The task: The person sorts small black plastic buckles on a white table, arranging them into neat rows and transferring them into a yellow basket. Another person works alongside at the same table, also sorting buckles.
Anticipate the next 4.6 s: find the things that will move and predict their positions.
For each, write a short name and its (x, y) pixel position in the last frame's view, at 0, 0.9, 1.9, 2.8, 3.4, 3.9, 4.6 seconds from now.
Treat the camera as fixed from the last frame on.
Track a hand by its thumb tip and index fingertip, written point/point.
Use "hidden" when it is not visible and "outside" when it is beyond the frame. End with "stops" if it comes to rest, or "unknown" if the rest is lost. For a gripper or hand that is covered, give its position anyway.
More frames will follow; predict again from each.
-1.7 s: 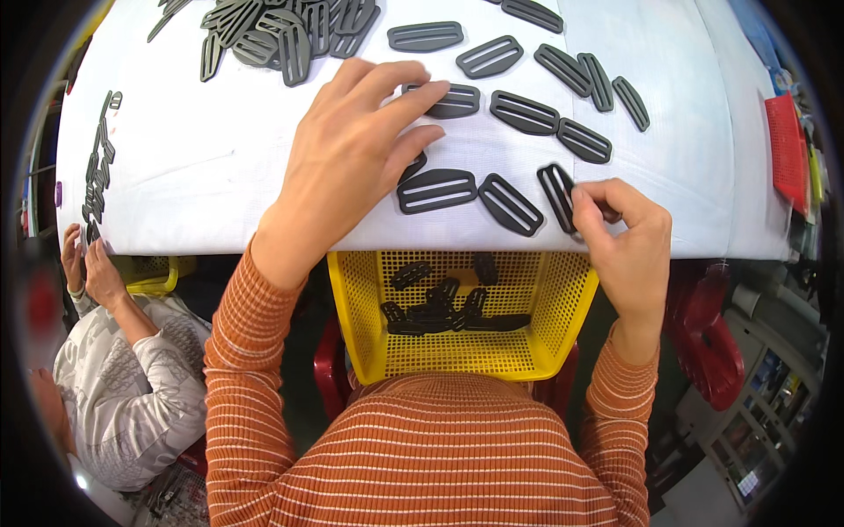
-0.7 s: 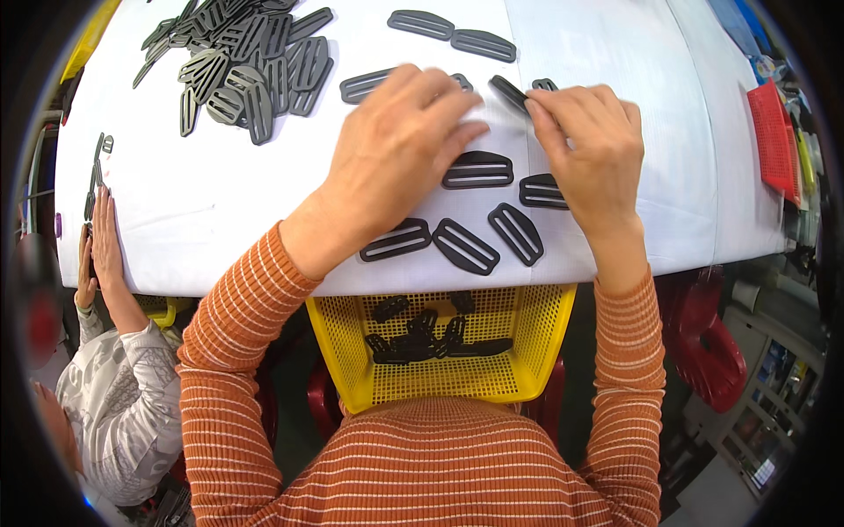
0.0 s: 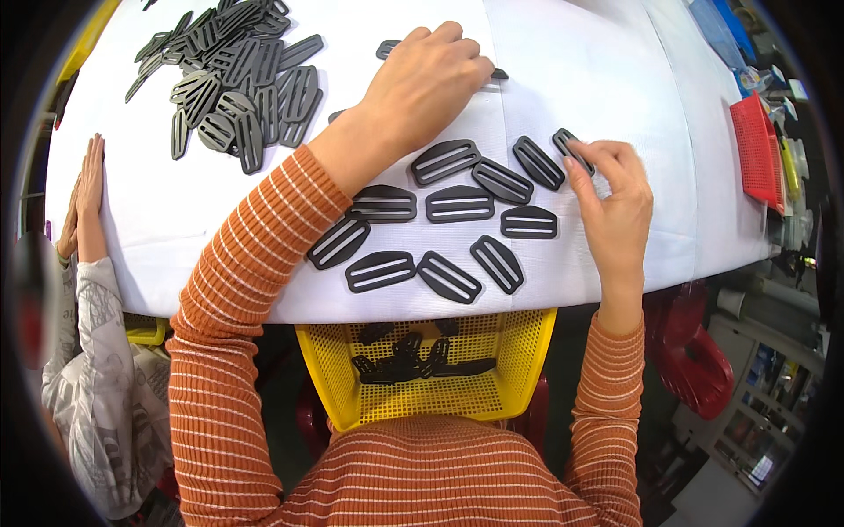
black plastic buckle: (382, 204) (382, 204) (382, 204) (382, 204) (402, 199) hidden hidden
black plastic buckle: (338, 119) (371, 132) (352, 137) hidden hidden hidden hidden
black plastic buckle: (572, 149) hidden (489, 96) (482, 93) hidden hidden hidden
black plastic buckle: (492, 74) (427, 111) (427, 111) (436, 96) hidden hidden hidden
black plastic buckle: (389, 50) (393, 41) (406, 59) hidden hidden hidden hidden
left hand: (476, 80)/(477, 63) (367, 119)/(368, 108) (296, 69)/(298, 63) (437, 112)/(441, 62) (449, 146)/(446, 83) (430, 331)/(439, 270) (356, 50)/(314, 32)
right hand: (565, 167)/(575, 144) (422, 47)/(423, 42) (507, 58)/(504, 50) (509, 97)/(496, 75) (462, 140)/(458, 94) (478, 336)/(466, 303) (329, 21)/(317, 25)

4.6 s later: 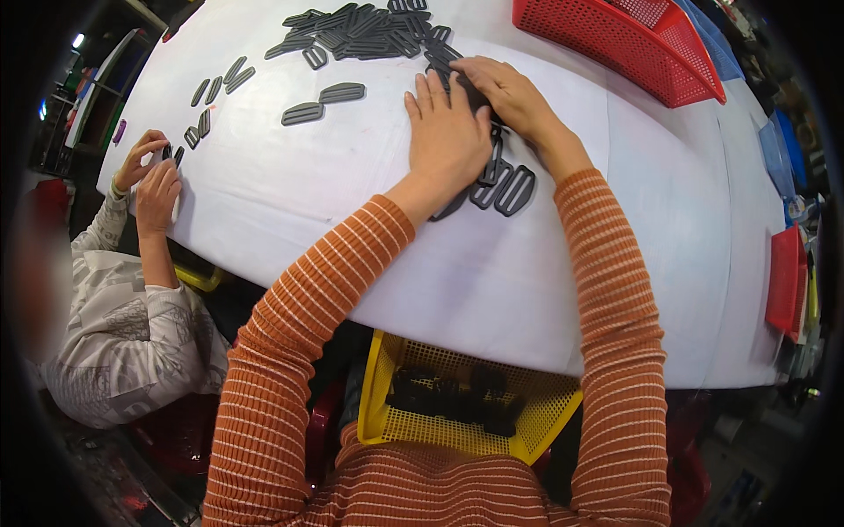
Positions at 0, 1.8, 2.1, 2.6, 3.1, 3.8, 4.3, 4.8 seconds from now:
black plastic buckle: hidden (538, 193) (532, 278) (517, 299) stops
black plastic buckle: hidden (613, 268) (570, 331) stops
black plastic buckle: hidden (541, 145) (541, 145) (544, 156) (517, 240) (515, 237) (510, 240) (493, 230)
black plastic buckle: hidden (599, 225) (599, 225) (599, 233) (573, 269) stops
black plastic buckle: hidden (636, 261) (636, 261) (636, 261) (621, 258) (593, 251) stops
black plastic buckle: hidden (645, 250) (645, 250) (645, 250) (645, 250) (645, 250) (625, 218) (584, 209)
left hand: (486, 111)/(450, 74) (503, 198)/(527, 180) (510, 275)/(529, 255) (540, 169)/(553, 144) (533, 237)/(544, 219) (590, 168)/(599, 162) (496, 228)/(510, 216) (484, 210)/(489, 203)
right hand: (470, 71)/(454, 68) (604, 278)/(622, 268) (579, 333)/(589, 324) (587, 262)/(597, 266) (618, 271)/(625, 267) (577, 317)/(582, 302) (621, 221)/(626, 203) (632, 278)/(639, 259)

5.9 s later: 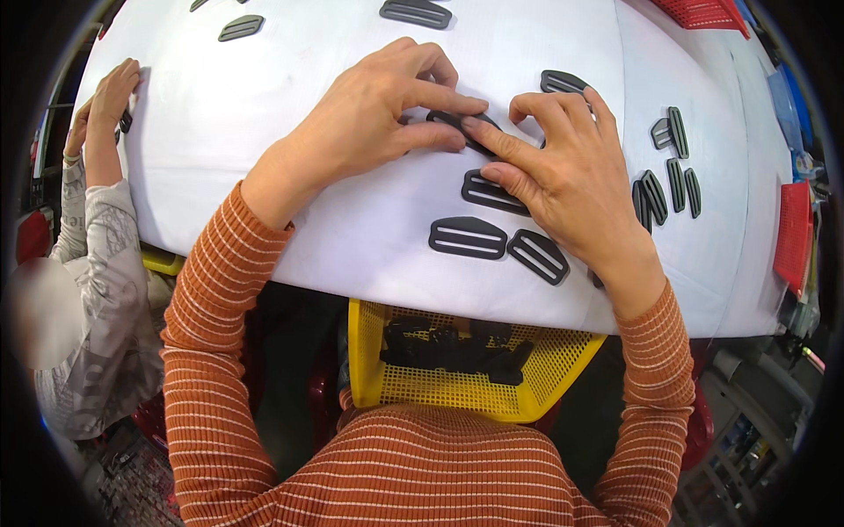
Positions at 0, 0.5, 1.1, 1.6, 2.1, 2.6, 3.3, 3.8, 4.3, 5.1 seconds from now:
black plastic buckle: (662, 133) (662, 133) (662, 133) (662, 133) (662, 133) (662, 133) (662, 133) (628, 143) (628, 134) (635, 134)
black plastic buckle: (678, 132) (678, 132) (678, 132) (678, 132) (678, 132) (678, 132) (678, 132) (652, 214) stops
black plastic buckle: (602, 247) (602, 247) (602, 247) (602, 247) (609, 249) (620, 254) stops
black plastic buckle: (641, 206) (641, 206) (641, 206) (641, 206) (641, 206) (614, 171) (594, 175) stops
black plastic buckle: (655, 196) (655, 196) (655, 196) (655, 196) (655, 196) (627, 161) hidden hidden (562, 98) (562, 98)
left hand: (443, 137)/(476, 103) (449, 128)/(477, 95) (429, 107)/(425, 101) (421, 88)/(432, 74) (508, 125)/(544, 121) (613, 152)/(630, 141) (625, 123)/(630, 93) (600, 144)/(607, 121) (558, 66)/(562, 51) (381, 185)/(402, 167)
right hand: (491, 172)/(480, 134) (505, 172)/(498, 135) (560, 204)/(547, 171) (622, 136)/(620, 105) (601, 274)/(612, 259) (631, 234)/(641, 221) (642, 203)/(657, 186) (634, 238)/(639, 226) (666, 202)/(674, 184) (631, 166)/(631, 141)

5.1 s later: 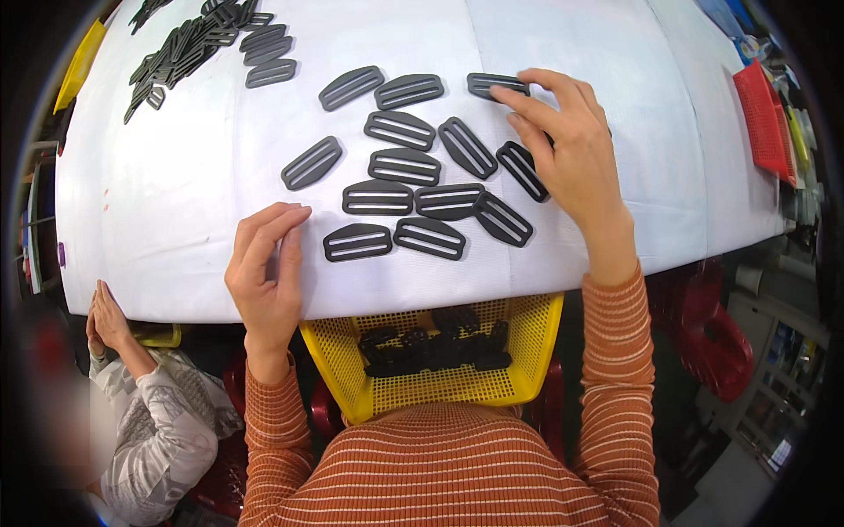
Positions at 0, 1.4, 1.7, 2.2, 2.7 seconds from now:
black plastic buckle: (357, 242) (366, 228) (385, 259) stops
black plastic buckle: (430, 238) (437, 224) (454, 244) (460, 252) (460, 252)
black plastic buckle: (377, 199) (377, 199) (377, 199) (395, 190) (371, 215)
black plastic buckle: (450, 200) (450, 200) (450, 200) (463, 205) (467, 216)
black plastic buckle: (504, 219) (504, 219) (504, 219) (521, 220) (535, 220)
left hand: (287, 232)/(298, 211) (345, 246)/(349, 210) (355, 259)/(363, 235) (363, 206)/(371, 181) (308, 178)/(303, 138)
right hand: (520, 118)/(508, 93) (476, 248)/(468, 217) (470, 250)/(469, 224) (483, 211)/(482, 189) (553, 230)/(557, 214)

